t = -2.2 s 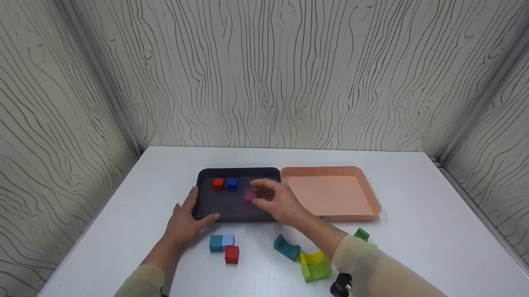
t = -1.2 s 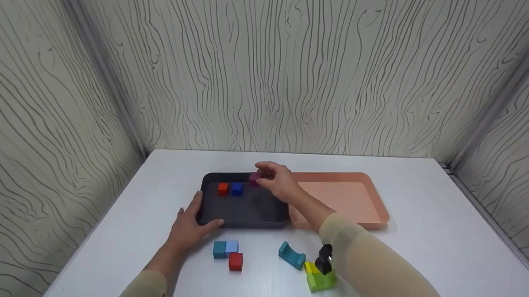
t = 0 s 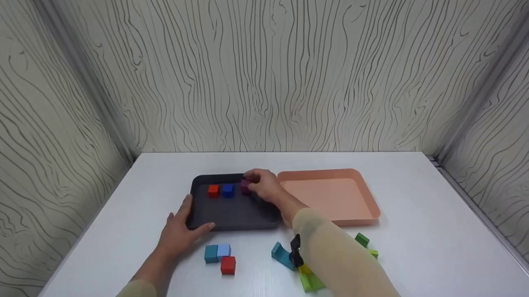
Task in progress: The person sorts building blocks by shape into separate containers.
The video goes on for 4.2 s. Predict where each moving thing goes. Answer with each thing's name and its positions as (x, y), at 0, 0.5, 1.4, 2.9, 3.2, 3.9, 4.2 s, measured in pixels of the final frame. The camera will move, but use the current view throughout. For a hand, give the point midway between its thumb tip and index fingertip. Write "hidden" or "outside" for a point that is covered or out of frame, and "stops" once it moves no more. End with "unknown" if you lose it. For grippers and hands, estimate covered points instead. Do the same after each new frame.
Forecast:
right hand: (252, 188) (252, 188) (252, 185) (240, 219) (236, 235) (235, 261) (234, 264)

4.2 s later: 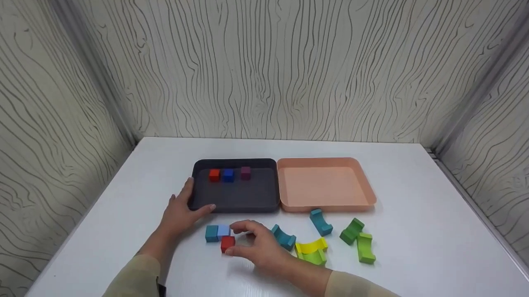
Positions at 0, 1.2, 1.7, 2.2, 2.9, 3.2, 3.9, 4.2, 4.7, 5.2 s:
red cube: (227, 244) (227, 244) (228, 244) (228, 244) (229, 243) (229, 239) (238, 204) (239, 189) (230, 176) (223, 177)
right hand: (234, 243) (235, 250) (236, 251) (237, 249) (237, 248) (238, 243) (246, 208) (248, 195) (238, 182) (232, 183)

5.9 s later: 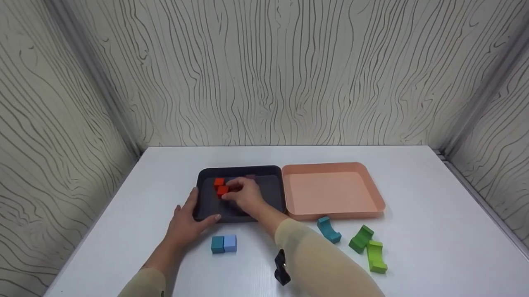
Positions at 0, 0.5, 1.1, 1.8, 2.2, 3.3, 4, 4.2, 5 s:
right hand: (232, 198) (228, 201) (228, 201) (227, 201) (228, 191) (242, 188) (241, 218) (241, 224) (241, 234)

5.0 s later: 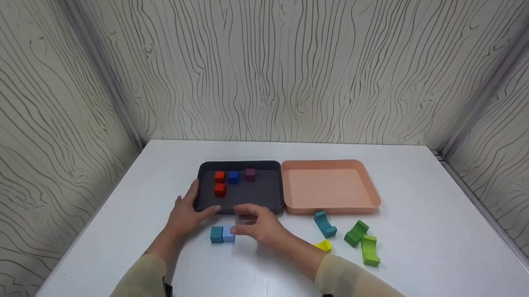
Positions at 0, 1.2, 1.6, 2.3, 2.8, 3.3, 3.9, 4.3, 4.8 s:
light blue cube: (228, 234) (228, 234) (228, 234) (229, 233) (229, 233) (230, 233) (228, 233) (226, 224) (234, 205)
right hand: (239, 225) (237, 235) (237, 237) (237, 239) (237, 238) (238, 237) (237, 236) (235, 228) (242, 209)

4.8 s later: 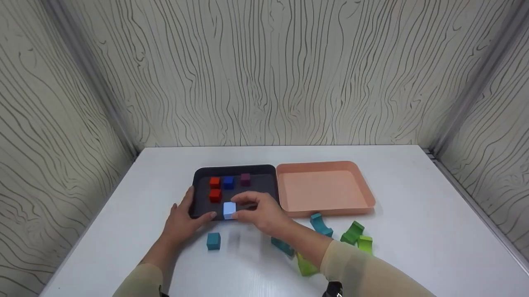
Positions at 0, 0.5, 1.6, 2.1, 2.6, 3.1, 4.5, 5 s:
light blue cube: (229, 210) (234, 196) (235, 181) (235, 182) (235, 185) (233, 189) (231, 192) (231, 193)
right hand: (238, 215) (242, 200) (243, 185) (243, 187) (243, 190) (241, 192) (238, 197) (238, 198)

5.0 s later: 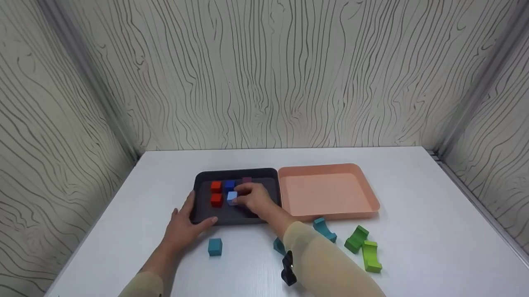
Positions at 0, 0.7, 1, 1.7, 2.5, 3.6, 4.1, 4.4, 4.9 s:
right hand: (240, 202) (240, 202) (240, 196) (238, 177) (241, 177) (231, 219) (227, 239) (227, 245) (224, 246)

